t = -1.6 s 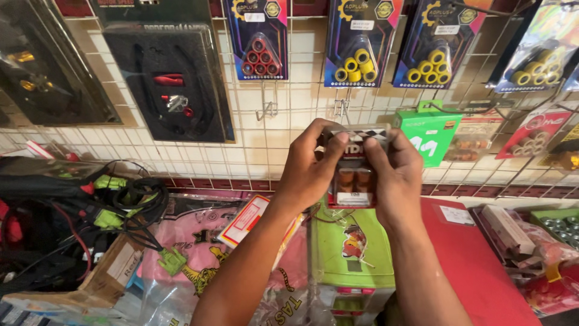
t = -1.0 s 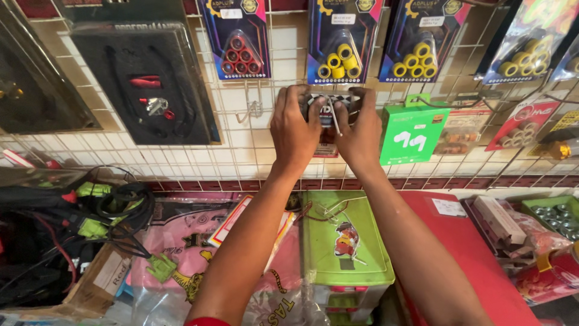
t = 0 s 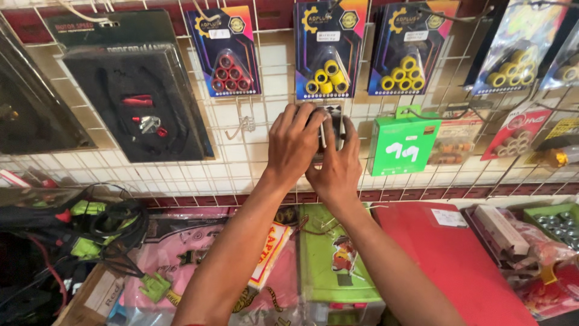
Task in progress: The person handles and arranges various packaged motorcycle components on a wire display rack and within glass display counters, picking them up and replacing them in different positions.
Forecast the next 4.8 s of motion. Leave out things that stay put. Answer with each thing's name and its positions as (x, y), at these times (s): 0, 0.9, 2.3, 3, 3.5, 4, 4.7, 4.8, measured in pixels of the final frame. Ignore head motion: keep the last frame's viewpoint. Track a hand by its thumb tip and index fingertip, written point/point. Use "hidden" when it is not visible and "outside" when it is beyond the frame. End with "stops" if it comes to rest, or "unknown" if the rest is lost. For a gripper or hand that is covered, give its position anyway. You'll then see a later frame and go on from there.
left hand: (315, 124)/(322, 114) (323, 135)/(318, 112) (404, 120)/(412, 112) (444, 141)/(415, 108) (441, 146)/(412, 111) (440, 149)/(415, 111) (439, 170)/(418, 128) (436, 174)/(421, 137)
right hand: (312, 161)/(327, 117) (377, 161)/(411, 123) (434, 160)/(463, 126) (434, 164)/(461, 132) (495, 132)/(554, 110) (491, 134)/(537, 109) (495, 145)/(553, 120) (504, 150)/(556, 125)

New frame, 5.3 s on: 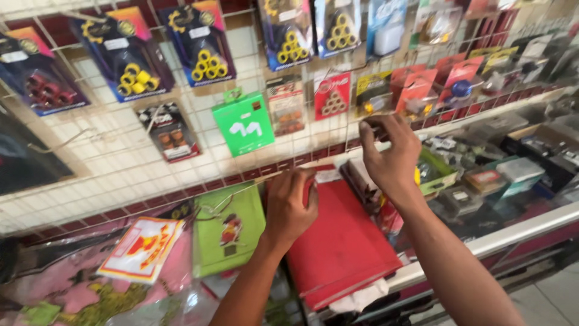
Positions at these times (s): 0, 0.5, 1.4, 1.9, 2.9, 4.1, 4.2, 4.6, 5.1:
left hand: (313, 186)/(311, 176) (378, 128)/(386, 110) (368, 118)/(384, 88) (382, 132)/(393, 98) (405, 6)/(409, 4) (343, 67)/(339, 49) (311, 74)/(307, 54) (124, 86)/(107, 73) (70, 94)/(25, 46)
right hand: (364, 125)/(369, 122) (437, 107)/(447, 91) (408, 108)/(422, 79) (432, 117)/(449, 91) (389, 57)/(389, 31) (404, 63)/(404, 36) (382, 74)/(379, 46) (258, 91)/(251, 71) (177, 110)/(163, 90)

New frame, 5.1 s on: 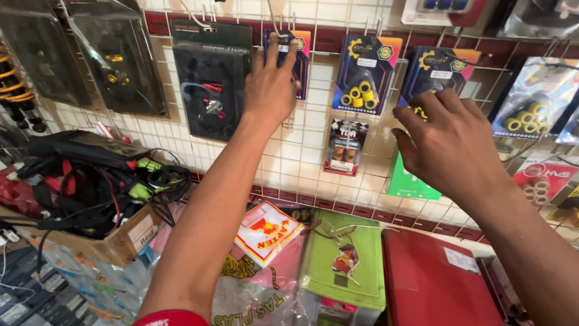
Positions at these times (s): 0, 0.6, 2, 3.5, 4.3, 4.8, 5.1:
left hand: (296, 85)/(293, 42) (304, 96)/(309, 58) (354, 114)/(376, 91) (468, 109)/(484, 90) (477, 131)/(501, 93) (471, 117)/(500, 89) (477, 105)/(492, 90)
right hand: (401, 135)/(402, 113) (397, 116)/(366, 91) (428, 120)/(426, 95) (543, 146)/(540, 100) (540, 141)/(540, 106) (547, 135)/(536, 105) (542, 138)/(536, 104)

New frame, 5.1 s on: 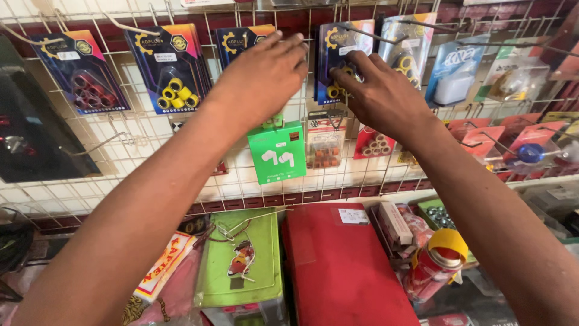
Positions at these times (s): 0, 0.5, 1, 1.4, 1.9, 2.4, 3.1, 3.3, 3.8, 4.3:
left hand: (287, 79)/(297, 62) (391, 130)/(407, 111) outside outside outside outside outside outside outside outside
right hand: (351, 98)/(334, 68) (429, 139)/(426, 105) outside outside outside outside outside outside outside outside

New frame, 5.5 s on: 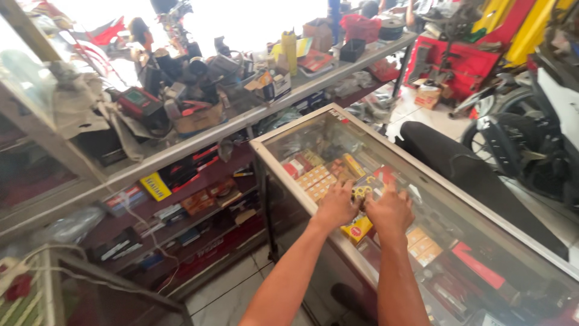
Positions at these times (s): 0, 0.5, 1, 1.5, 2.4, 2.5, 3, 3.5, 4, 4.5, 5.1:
blister pack of yellow rollers: (365, 190) (371, 188) (364, 205) (419, 265) hidden hidden hidden hidden hidden hidden hidden
left hand: (361, 200)/(352, 180) (374, 195)/(356, 175) (369, 190)/(370, 184) (426, 244)/(426, 243) unknown
right hand: (367, 194)/(391, 181) (375, 191)/(390, 185) (377, 209)/(379, 202) (436, 277)/(441, 265) unknown

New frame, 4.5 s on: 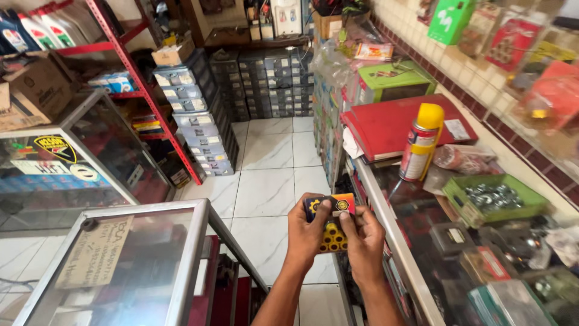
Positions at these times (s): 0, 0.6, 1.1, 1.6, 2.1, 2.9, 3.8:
blister pack of yellow rollers: (330, 222) (298, 151) (294, 119) (300, 84) (305, 65) (320, 42) (363, 21)
left hand: (328, 201)/(329, 206) (295, 135)/(295, 138) (293, 106)/(291, 112) (300, 72)/(299, 78) (306, 55)/(306, 59) (322, 28)/(323, 31) (366, 6)/(368, 10)
right hand: (343, 215)/(341, 213) (308, 143)/(307, 145) (302, 114)/(302, 114) (308, 79)/(307, 80) (312, 61)/(311, 61) (329, 44)/(331, 44) (372, 24)/(374, 24)

